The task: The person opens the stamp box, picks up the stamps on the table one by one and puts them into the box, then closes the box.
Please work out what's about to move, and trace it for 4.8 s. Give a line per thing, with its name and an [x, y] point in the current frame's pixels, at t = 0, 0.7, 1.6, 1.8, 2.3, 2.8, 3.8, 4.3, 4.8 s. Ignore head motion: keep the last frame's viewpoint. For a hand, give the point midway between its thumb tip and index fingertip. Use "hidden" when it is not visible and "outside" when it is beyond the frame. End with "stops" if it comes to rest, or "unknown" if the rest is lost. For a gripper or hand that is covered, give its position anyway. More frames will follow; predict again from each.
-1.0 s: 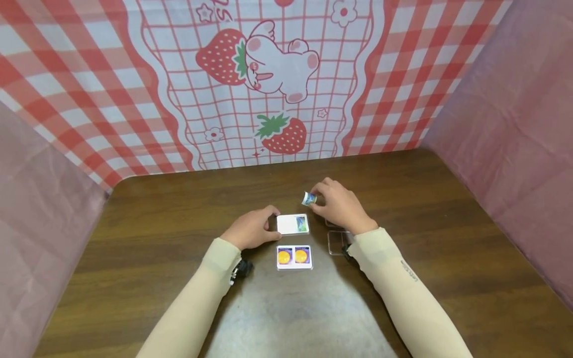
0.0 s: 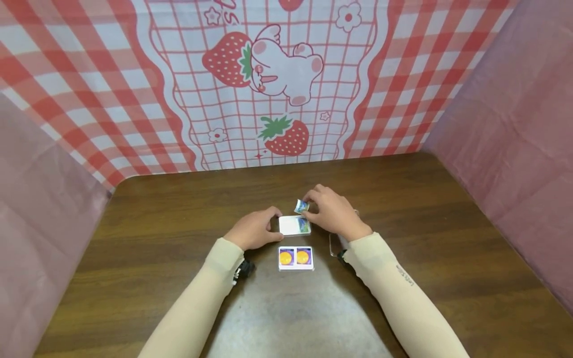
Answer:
blue-green stamp: [302, 207] [286, 222] stops
right hand: [308, 209] [293, 222] [290, 221] [290, 222] [295, 215] [326, 207] [341, 208] [343, 214] [344, 217]

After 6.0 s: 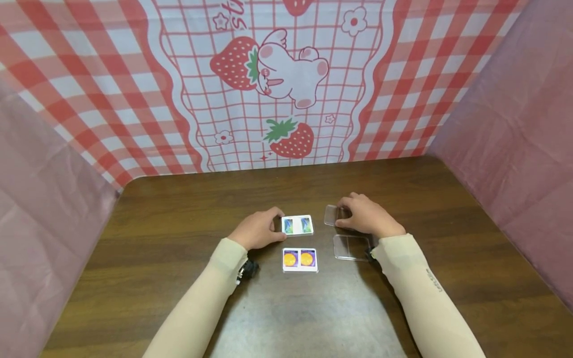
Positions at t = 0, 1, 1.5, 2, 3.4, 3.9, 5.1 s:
clear plastic lid: [340, 217] [340, 216] [340, 215] [339, 213] [314, 203] [300, 215] [297, 223]
right hand: [341, 216] [353, 220] [353, 220] [353, 219] [328, 207] [315, 215] [312, 223]

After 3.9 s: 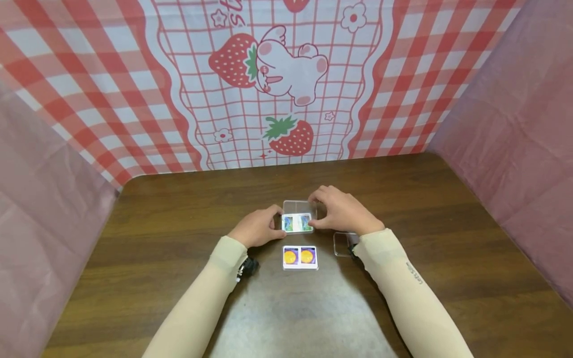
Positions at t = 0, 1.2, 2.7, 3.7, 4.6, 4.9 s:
blue-green stamp: [288, 224] [288, 224] [286, 218] [284, 206] stops
white stamp box with blue-green stamps: [297, 224] [297, 223] [295, 217] [292, 206] stops
white stamp box with orange-purple stamps: [300, 258] [300, 258] [300, 258] [300, 258] [298, 239] [295, 235]
left hand: [291, 223] [291, 222] [291, 217] [290, 233] stops
right hand: [315, 213] [312, 221] [328, 209] [329, 209] stops

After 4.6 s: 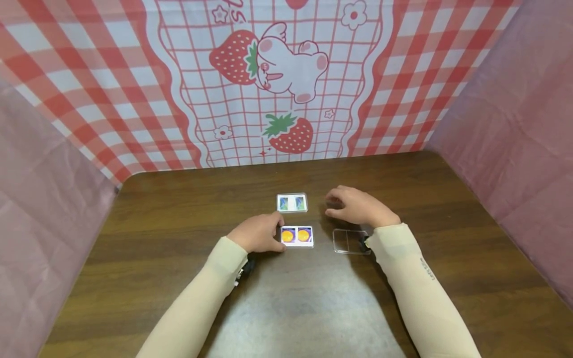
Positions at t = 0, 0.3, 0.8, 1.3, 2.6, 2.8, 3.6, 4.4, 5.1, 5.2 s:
clear plastic lid: [351, 241] [351, 241] [351, 241] [351, 241] [339, 218] [333, 204] [318, 196] [309, 206] [298, 221] [296, 222]
right hand: [331, 207] [333, 206] [344, 211] [361, 240] [353, 221] [345, 208] [330, 200] [323, 211] [315, 223] [313, 224]

